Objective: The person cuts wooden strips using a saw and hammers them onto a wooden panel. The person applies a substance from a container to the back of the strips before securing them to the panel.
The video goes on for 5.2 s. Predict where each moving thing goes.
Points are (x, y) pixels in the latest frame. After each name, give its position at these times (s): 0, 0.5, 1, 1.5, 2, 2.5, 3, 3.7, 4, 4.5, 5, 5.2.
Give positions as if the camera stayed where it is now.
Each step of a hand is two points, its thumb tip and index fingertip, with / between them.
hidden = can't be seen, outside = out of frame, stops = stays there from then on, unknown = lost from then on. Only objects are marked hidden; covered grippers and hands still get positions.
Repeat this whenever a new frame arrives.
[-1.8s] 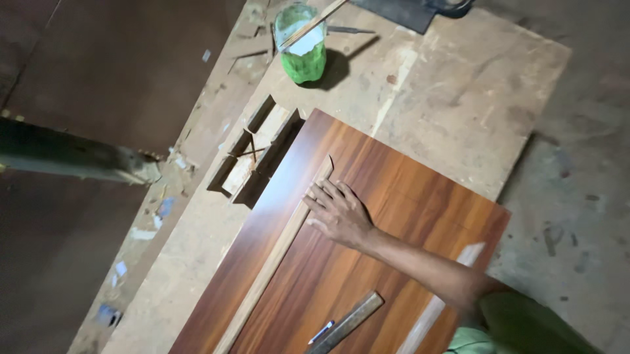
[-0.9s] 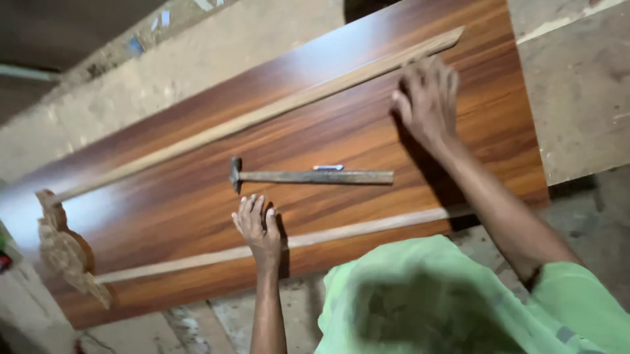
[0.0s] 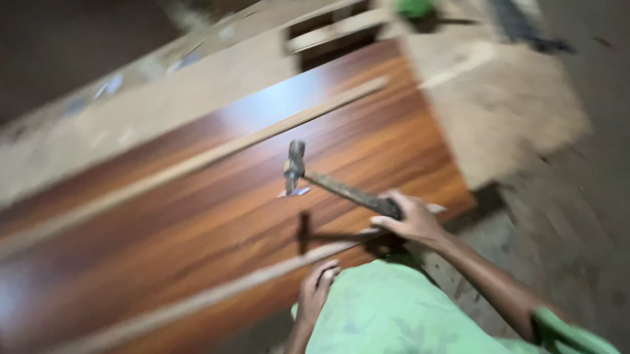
hammer with wooden handle: (345, 191) (456, 129) (374, 171) (307, 231) stops
long tan wooden strip: (187, 167) (187, 167) (187, 167) (187, 167) (184, 168) (204, 181) (197, 179) (235, 164) stops
long pale wooden strip: (231, 288) (231, 288) (231, 288) (240, 291) (231, 305) (223, 306) (190, 312) (286, 272) stops
small green nail box: outside outside outside outside outside outside outside outside outside (19, 308) (144, 288) (152, 286)
left hand: (332, 271)/(334, 260) (348, 276)/(347, 267) (329, 305)/(323, 295) (200, 288)/(168, 281) (206, 294)/(183, 286) (201, 288)/(184, 281) (176, 297)/(162, 288) outside outside (87, 298)/(53, 302) (187, 290)/(171, 273) (194, 291)/(178, 274)
right hand: (374, 219)/(382, 200) (440, 152)/(442, 139) (385, 146)/(391, 136) (300, 252)/(282, 237) (233, 173)/(221, 156) (222, 174)/(208, 167) (239, 168)/(217, 159) (229, 219)/(223, 213) (171, 265)/(161, 261) (78, 290)/(74, 281) (179, 265)/(174, 260) (176, 273)/(173, 266)

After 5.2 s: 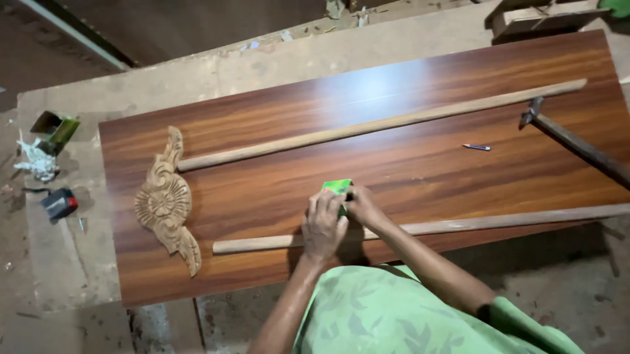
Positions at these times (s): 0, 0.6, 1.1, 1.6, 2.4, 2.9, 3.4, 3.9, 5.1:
small green nail box: (337, 193) (368, 192) (374, 188) (370, 191) (384, 195) (384, 191) (391, 190) (386, 190) (396, 163)
bunch of small nails: hidden hidden (410, 161) (415, 149) stops
left hand: (345, 218)/(343, 196) (360, 211)/(358, 197) (374, 202)/(358, 187) (368, 209)/(359, 190) (381, 222)/(385, 200) (385, 219)/(387, 197) (390, 224)/(395, 201) (385, 220)/(387, 197) (395, 180)/(392, 160)
right hand: (331, 198)/(328, 192) (370, 196)/(366, 190) (405, 158)/(402, 154) (415, 170)/(417, 169) (378, 203)/(378, 191) (381, 198)/(380, 185) (384, 201)/(384, 189) (381, 199)/(380, 186) (410, 161)/(404, 160)

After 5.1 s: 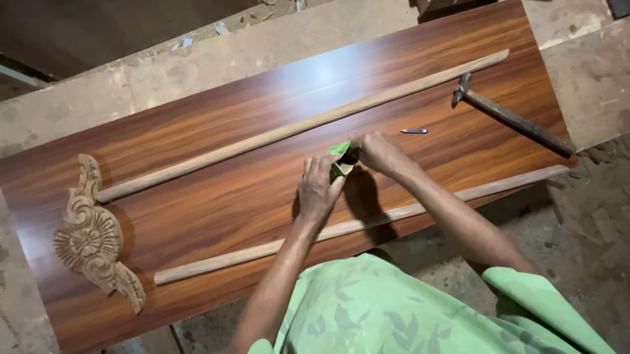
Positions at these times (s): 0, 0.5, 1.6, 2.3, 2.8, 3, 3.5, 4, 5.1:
small green nail box: (341, 157) (336, 157) (306, 168) (25, 199) outside stops
left hand: (343, 175)/(335, 155) (338, 176)/(333, 154) (307, 182)/(288, 165) (35, 206)/outside outside outside outside (87, 166)/(72, 155) (311, 205)/(309, 197)
right hand: (356, 152)/(351, 151) (366, 147)/(359, 144) (352, 209)/(347, 202) (348, 199)/(344, 193) (380, 228)/(376, 219) (376, 230)/(366, 218) (370, 228)/(363, 218) (358, 240)/(356, 232) (375, 178)/(370, 173)

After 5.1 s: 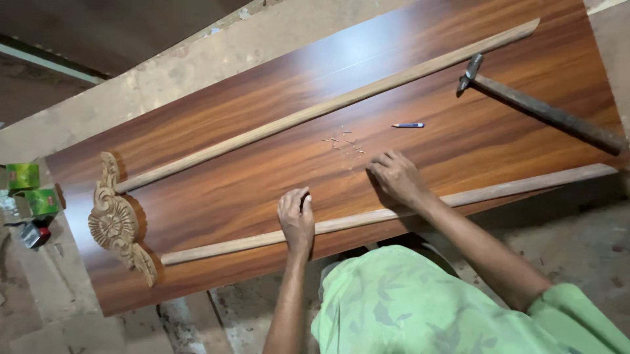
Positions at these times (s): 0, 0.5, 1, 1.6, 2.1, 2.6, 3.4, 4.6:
hammer with wooden handle: (539, 110) (539, 110) (539, 110) (539, 110) (539, 110) (571, 105) outside (620, 40)
long tan wooden strip: (325, 107) (325, 107) (325, 107) (325, 107) (325, 107) (311, 112) stops
short blue pencil: (408, 125) (408, 125) (406, 126) (469, 105) (618, 43) stops
left hand: (308, 198)/(306, 190) (308, 199)/(309, 190) (351, 137)/(350, 134) (334, 149)/(330, 154) (373, 156)/(375, 149) (444, 75)/(443, 70) (481, 54)/(479, 54) (470, 67)/(462, 54)
right hand: (376, 172)/(371, 167) (402, 150)/(401, 143) (417, 128)/(417, 120) (454, 116)/(452, 114) (584, 60)/(590, 49) (523, 125)/(522, 116) (604, 119)/(602, 116) (576, 94)/(578, 61)

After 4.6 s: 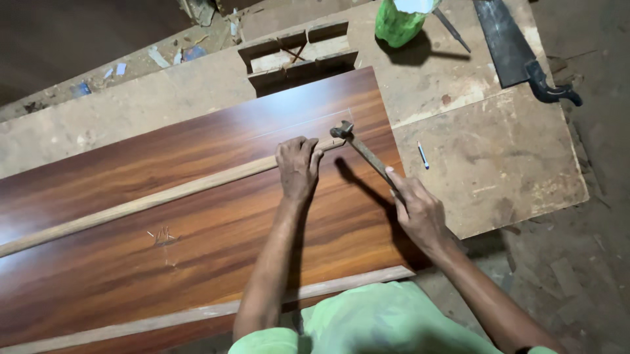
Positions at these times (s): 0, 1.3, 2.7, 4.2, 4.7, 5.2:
hammer with wooden handle: (386, 175) (386, 180) (307, 185) (317, 201) stops
long tan wooden strip: (153, 201) (169, 195) (155, 203) stops
left hand: (322, 152)/(315, 139) (330, 152)/(322, 140) (204, 235)/(201, 234) (283, 166)/(280, 161) (279, 166)/(277, 159) (274, 164)/(269, 152)
right hand: (395, 194)/(390, 168) (407, 197)/(406, 173) (336, 200)/(335, 177) (346, 217)/(333, 189) (352, 219)/(337, 192) (355, 213)/(346, 190)

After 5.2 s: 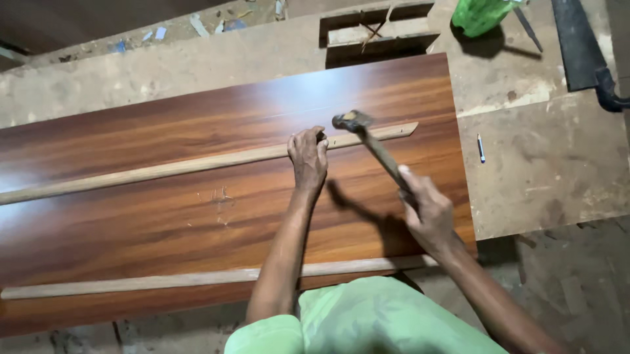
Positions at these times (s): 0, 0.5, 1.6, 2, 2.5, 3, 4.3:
hammer with wooden handle: (394, 172) (397, 170) (366, 221) (368, 218) (351, 209) (328, 191) (343, 183)
left hand: (323, 141)/(321, 128) (325, 140)/(323, 124) (239, 179)/(240, 171) (275, 150)/(278, 149) (279, 152)/(281, 150) (282, 154)/(279, 146) (247, 150)/(250, 144)
right hand: (408, 195)/(408, 170) (411, 197)/(409, 167) (369, 247)/(379, 227) (369, 244)/(380, 223) (356, 228)/(362, 206) (336, 208)/(327, 178) (356, 209)/(353, 182)

